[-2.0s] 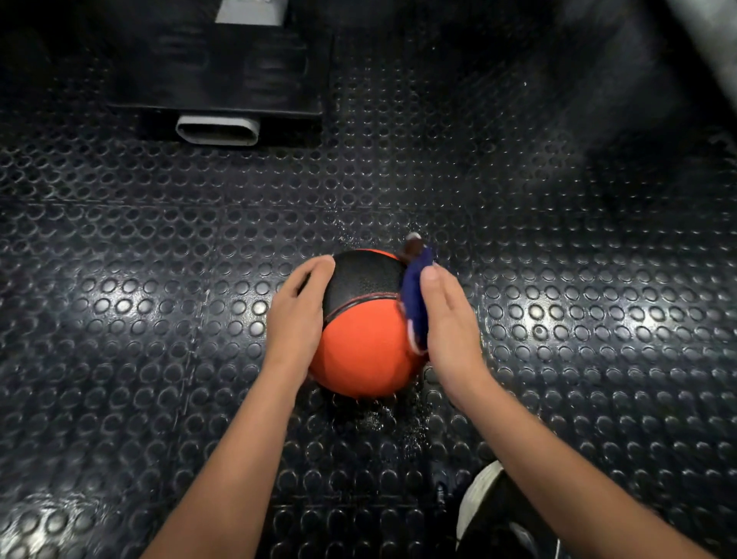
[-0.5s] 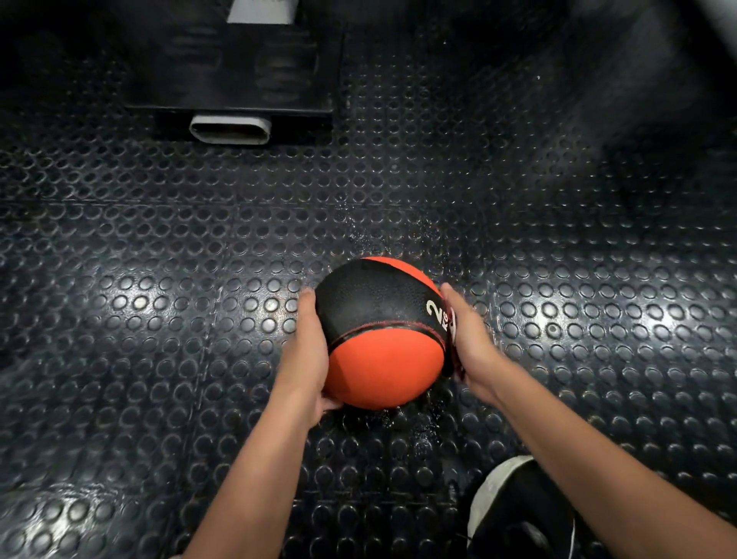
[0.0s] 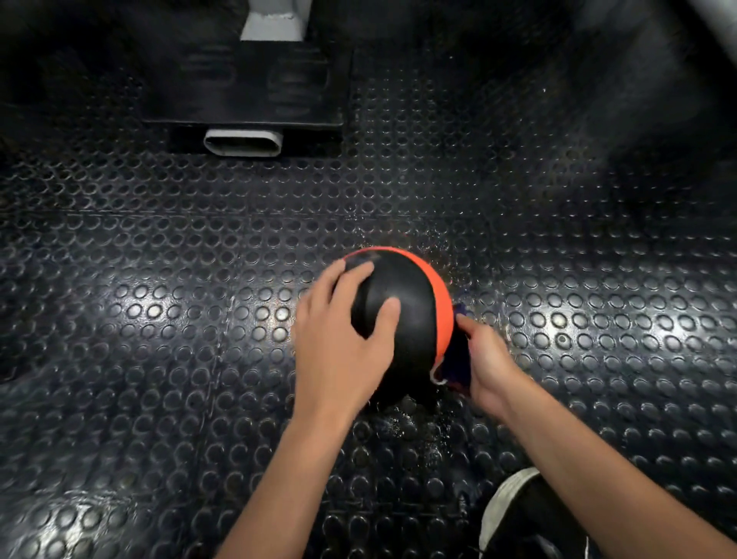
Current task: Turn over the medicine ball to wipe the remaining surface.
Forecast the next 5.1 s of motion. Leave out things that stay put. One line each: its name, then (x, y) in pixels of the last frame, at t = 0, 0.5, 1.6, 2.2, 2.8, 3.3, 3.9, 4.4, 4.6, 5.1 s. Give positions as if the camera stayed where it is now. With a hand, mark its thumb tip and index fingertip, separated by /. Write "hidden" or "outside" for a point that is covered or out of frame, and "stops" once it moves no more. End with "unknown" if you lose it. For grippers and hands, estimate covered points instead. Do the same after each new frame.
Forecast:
orange and black medicine ball: (383, 322) (413, 324) (402, 334) (405, 324) (398, 328) (382, 317) (403, 331) (402, 327) (390, 320) (380, 323)
blue and maroon patterned towel: (454, 352) (493, 317) (491, 311) (472, 314) (463, 339) (450, 315) (468, 330) (472, 325) (458, 314) (448, 323)
left hand: (395, 295)/(375, 260) (349, 281)/(356, 298) (352, 271)/(372, 286) (356, 256)/(373, 283) (363, 268)/(348, 270) (337, 250)/(349, 270) (365, 260)/(359, 270) (354, 257)/(348, 265) (334, 249)/(344, 267) (333, 252)/(347, 271)
right hand: (459, 313)/(439, 329) (500, 288)/(475, 292) (478, 294)/(483, 296) (476, 286)/(438, 292) (476, 308)/(455, 303) (458, 282)/(434, 283) (494, 295)/(475, 288) (476, 301)/(446, 305) (460, 292)/(436, 294) (452, 286)/(432, 289)

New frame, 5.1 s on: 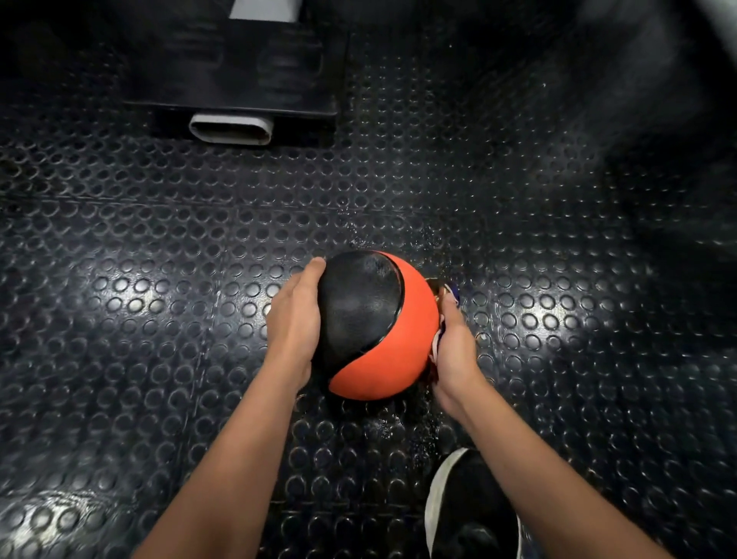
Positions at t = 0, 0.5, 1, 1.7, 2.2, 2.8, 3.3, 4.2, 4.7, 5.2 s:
orange and black medicine ball: (371, 325) (386, 325) (385, 325) (367, 335) (370, 328) (364, 328) (370, 337) (366, 319) (359, 319) (352, 325)
blue and maroon patterned towel: (440, 325) (440, 325) (449, 320) (419, 323) (427, 309) (417, 315) (434, 354) (418, 337) (425, 329) (422, 335)
left hand: (323, 251)/(338, 270) (336, 265)/(335, 261) (326, 272)/(336, 281) (296, 284)/(325, 303) (312, 264)/(332, 282) (311, 259)/(332, 282) (337, 254)/(344, 278) (313, 253)/(330, 269) (289, 258)/(309, 270) (288, 259)/(306, 275)
right hand: (446, 288)/(425, 289) (462, 302)/(473, 291) (450, 281)/(427, 286) (434, 289)/(414, 282) (442, 272)/(418, 267) (435, 283)/(414, 271) (437, 308)/(401, 323) (442, 300)/(431, 286) (427, 291)/(396, 301) (421, 296)/(392, 305)

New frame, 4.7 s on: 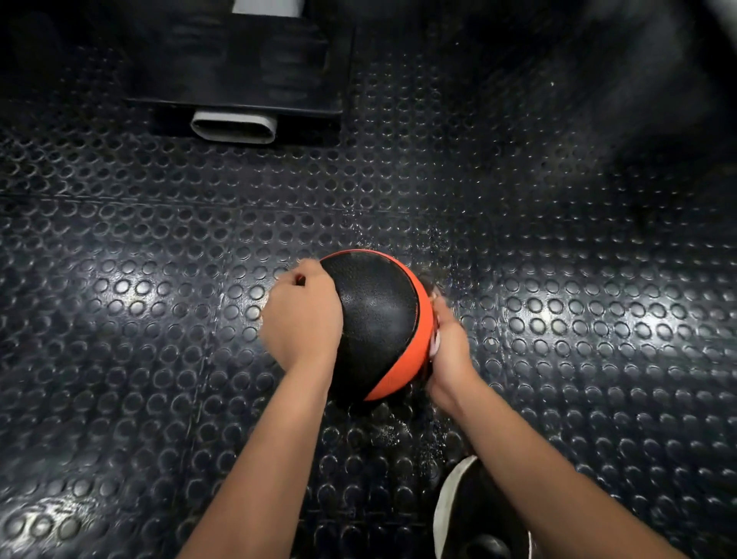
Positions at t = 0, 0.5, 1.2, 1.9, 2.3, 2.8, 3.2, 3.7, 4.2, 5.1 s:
orange and black medicine ball: (367, 325) (361, 331) (372, 341) (381, 317) (373, 332) (366, 326) (364, 325) (361, 322) (361, 325) (368, 336)
blue and maroon patterned towel: (434, 334) (431, 341) (436, 357) (461, 329) (427, 314) (428, 310) (429, 331) (428, 317) (425, 315) (441, 337)
left hand: (297, 262)/(317, 274) (295, 263)/(314, 279) (333, 267)/(352, 278) (309, 277)/(334, 270) (315, 267)/(328, 257) (302, 262)/(323, 258) (295, 265)/(319, 285) (292, 267)/(309, 293) (300, 263)/(323, 282) (302, 273)/(319, 261)
right hand: (436, 296)/(404, 306) (430, 301)/(400, 310) (463, 314)/(464, 308) (489, 290)/(468, 279) (447, 286)/(435, 265) (437, 282)/(418, 271) (427, 283)/(407, 286) (418, 266)/(404, 267) (405, 270)/(401, 272) (430, 287)/(425, 290)

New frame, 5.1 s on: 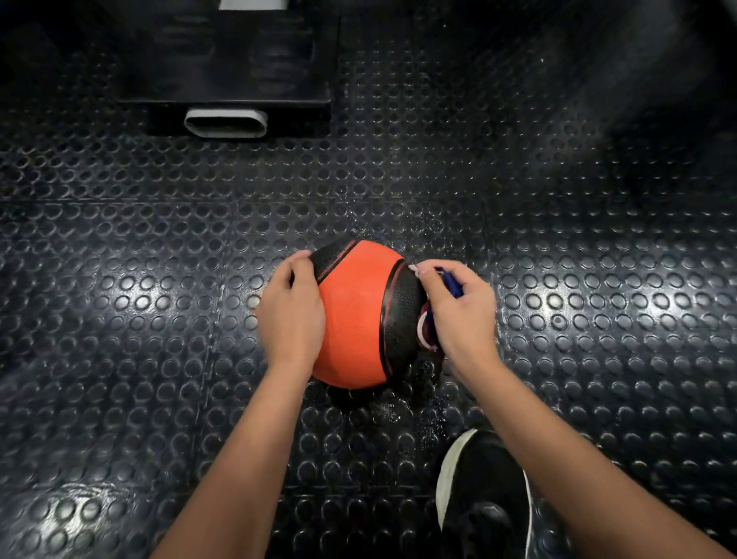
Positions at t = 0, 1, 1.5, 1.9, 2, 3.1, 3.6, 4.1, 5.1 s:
blue and maroon patterned towel: (432, 311) (416, 303) (426, 301) (419, 304) (424, 303) (416, 307) (424, 314) (428, 352) (426, 307)
left hand: (294, 256)/(312, 246) (284, 253)/(307, 272) (288, 250)/(306, 274) (290, 245)/(314, 261) (289, 247)/(314, 261) (295, 247)/(316, 244) (299, 246)/(319, 241) (311, 219)/(322, 254) (298, 266)/(321, 289)
right hand: (418, 263)/(414, 267) (408, 263)/(401, 266) (417, 254)/(410, 260) (411, 265)/(406, 270) (416, 271)/(411, 275) (415, 276)/(400, 263) (418, 259)/(394, 275) (444, 303)/(427, 299) (434, 283)/(418, 256)

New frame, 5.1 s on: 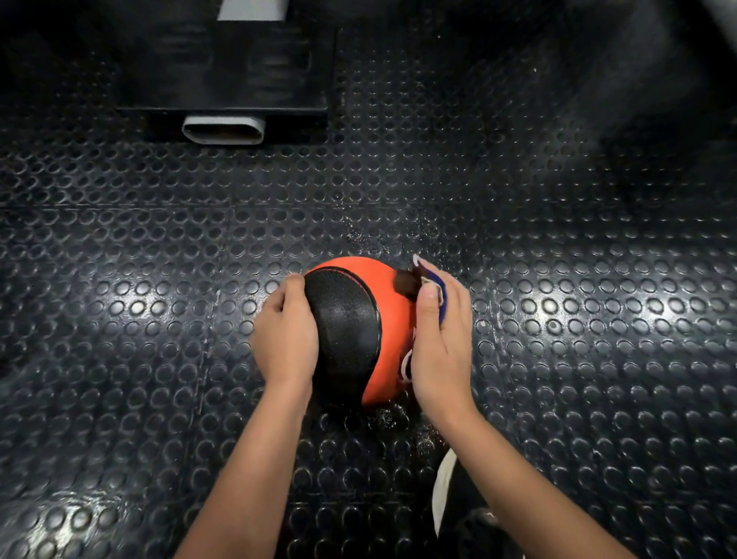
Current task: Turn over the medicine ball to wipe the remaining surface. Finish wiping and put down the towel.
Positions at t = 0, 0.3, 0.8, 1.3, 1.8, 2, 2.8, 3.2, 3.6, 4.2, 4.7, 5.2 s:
orange and black medicine ball: (354, 331) (362, 329) (354, 335) (348, 330) (345, 311) (348, 315) (367, 312) (359, 327) (365, 331) (360, 331) (348, 334) (349, 337)
blue and maroon patterned towel: (419, 311) (426, 299) (426, 328) (419, 347) (412, 335) (403, 281) (434, 316) (427, 348) (426, 395) (429, 319) (418, 323) (412, 312)
left hand: (292, 271)/(316, 294) (302, 261)/(319, 275) (300, 265)/(320, 284) (281, 264)/(304, 289) (261, 253)/(288, 256) (280, 256)/(293, 246) (311, 232)/(326, 219) (287, 290)/(324, 300) (317, 248)/(326, 270) (328, 248)/(336, 267) (329, 256)/(339, 273) (334, 257)/(340, 272)
right hand: (427, 287)/(411, 261) (428, 273)/(406, 292) (413, 276)/(393, 291) (424, 291)/(415, 295) (434, 289)/(429, 277) (410, 241)/(393, 221) (427, 261)/(394, 279) (436, 287)/(432, 290) (432, 331)/(422, 335) (413, 275)/(395, 295) (410, 275)/(388, 281) (388, 275)/(374, 269)

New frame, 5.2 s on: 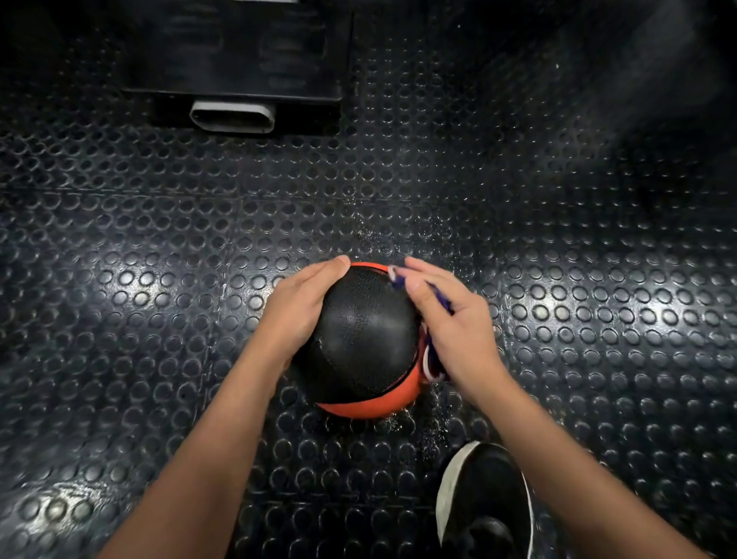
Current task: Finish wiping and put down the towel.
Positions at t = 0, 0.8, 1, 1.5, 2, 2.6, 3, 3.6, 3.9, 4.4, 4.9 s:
orange and black medicine ball: (360, 340) (376, 336) (368, 339) (370, 338) (373, 344) (349, 335) (365, 328) (386, 314) (381, 318) (378, 320) (383, 323)
blue and maroon patterned towel: (428, 319) (439, 304) (429, 307) (432, 306) (446, 328) (428, 316) (439, 335) (466, 317) (454, 302) (441, 289) (445, 289)
left hand: (348, 258)/(352, 272) (368, 251)/(369, 264) (361, 254)/(361, 266) (361, 252)/(364, 265) (367, 261)/(373, 268) (270, 276)/(278, 285) (302, 269)/(328, 289) (317, 263)/(347, 271) (314, 262)/(334, 266) (314, 264)/(332, 262) (326, 257)/(341, 252)
right hand: (404, 280)/(390, 273) (408, 253)/(401, 253) (414, 265)/(413, 249) (433, 277)/(420, 284) (437, 288)/(425, 294) (428, 281)/(396, 299) (453, 294)/(436, 289) (467, 296)/(462, 285) (466, 287)/(453, 270) (448, 281)/(428, 267) (443, 271)/(423, 265)

